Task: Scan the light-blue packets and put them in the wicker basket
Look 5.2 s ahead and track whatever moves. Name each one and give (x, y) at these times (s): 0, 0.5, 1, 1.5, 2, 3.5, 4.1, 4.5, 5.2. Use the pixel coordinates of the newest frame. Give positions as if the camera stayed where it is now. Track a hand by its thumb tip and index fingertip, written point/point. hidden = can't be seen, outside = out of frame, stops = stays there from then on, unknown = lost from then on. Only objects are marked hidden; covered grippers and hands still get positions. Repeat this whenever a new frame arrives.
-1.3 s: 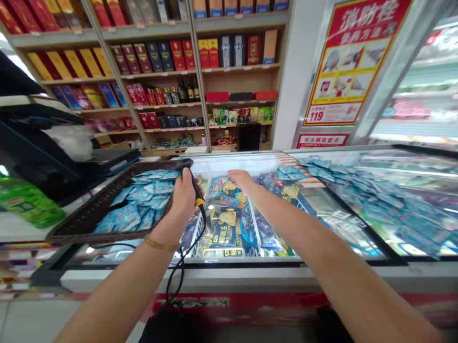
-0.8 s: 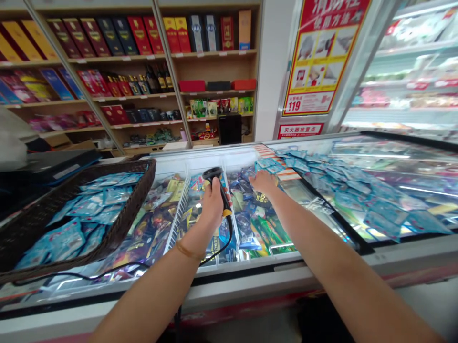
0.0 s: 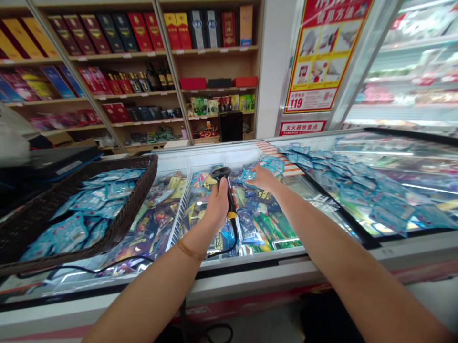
black and yellow barcode scanner: (226, 188) (243, 191) (248, 190) (207, 175) (42, 186) (224, 191) (235, 190) (241, 193) (226, 186)
light-blue packet: (248, 172) (250, 155) (250, 154) (240, 166) (138, 168) hidden hidden hidden hidden
left hand: (227, 175)/(229, 187) (249, 183)/(246, 193) (255, 189)/(250, 198) (205, 160)/(211, 175) (12, 168)/(53, 178) (226, 179)/(227, 189) (239, 185)/(237, 195) (247, 191)/(243, 199) (230, 178)/(230, 189)
right hand: (247, 182)/(252, 171) (251, 154)/(255, 158) (252, 152)/(256, 159) (241, 161)/(245, 166) (143, 166)/(145, 164) unknown

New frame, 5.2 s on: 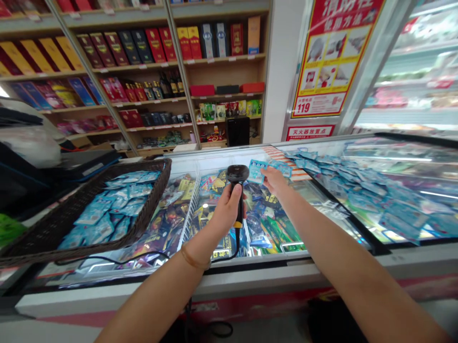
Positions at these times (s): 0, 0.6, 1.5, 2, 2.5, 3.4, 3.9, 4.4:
black and yellow barcode scanner: (238, 189) (116, 183) (228, 189) (232, 194) (233, 195) (241, 196) (244, 197) (215, 186)
light-blue packet: (258, 171) (152, 170) hidden hidden hidden hidden hidden hidden
light-blue packet: hidden hidden (277, 168) (266, 176) (260, 177) (247, 164) (247, 163) (243, 175)
left hand: (242, 182)/(241, 192) (103, 167)/(129, 179) (230, 180)/(232, 190) (234, 187)/(236, 199) (236, 188)/(236, 198) (246, 193)/(244, 203) (248, 197)/(246, 204) (214, 174)/(218, 187)
right hand: (256, 169)/(261, 170) (159, 165)/(161, 166) (263, 177)/(272, 173) (260, 179)/(272, 174) (264, 172)/(263, 172) (248, 164)/(252, 167) (248, 163)/(252, 166) (243, 173)/(247, 175)

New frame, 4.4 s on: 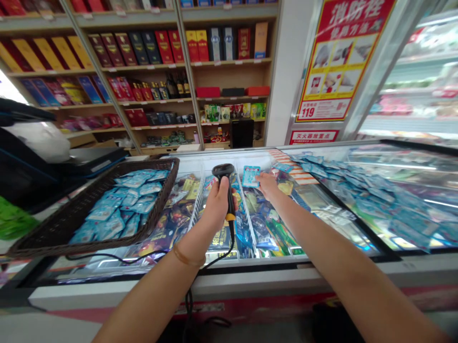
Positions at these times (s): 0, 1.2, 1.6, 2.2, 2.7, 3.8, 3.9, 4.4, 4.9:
black and yellow barcode scanner: (227, 186) (221, 182) (234, 195) (238, 197) (245, 197) (250, 198) (244, 195) (153, 175) (129, 188)
light-blue packet: (283, 168) (283, 168) (283, 168) (260, 178) (257, 171) (258, 169) (258, 172) (200, 171) hidden
left hand: (227, 173)/(230, 187) (218, 170)/(224, 181) (237, 183)/(237, 195) (241, 188)/(241, 199) (250, 192)/(248, 201) (257, 196)/(253, 206) (250, 192)/(248, 201) (140, 157)/(158, 169) (113, 173)/(134, 179)
right hand: (251, 174)/(255, 176) (251, 173)/(252, 164) (269, 171)/(273, 170) (256, 185)/(266, 175) (256, 171)/(259, 173) (258, 167)/(260, 171) (256, 169)/(260, 173) (210, 170)/(211, 167) (183, 169)/(184, 165)

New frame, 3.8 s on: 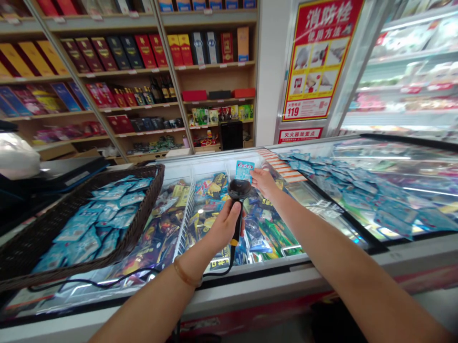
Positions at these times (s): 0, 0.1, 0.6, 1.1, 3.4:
black and yellow barcode scanner: (238, 203) (231, 200) (129, 187) (102, 203) (224, 198)
light-blue packet: (244, 171) (243, 175) (169, 178) hidden hidden
left hand: (243, 201)/(242, 210) (236, 196)/(235, 206) (111, 168)/(135, 179) (80, 188)/(107, 193) (222, 191)/(230, 200)
right hand: (245, 169)/(248, 173) (243, 171)/(248, 175) (197, 175)/(197, 173) (168, 176)/(168, 172) (290, 160)/(288, 159)

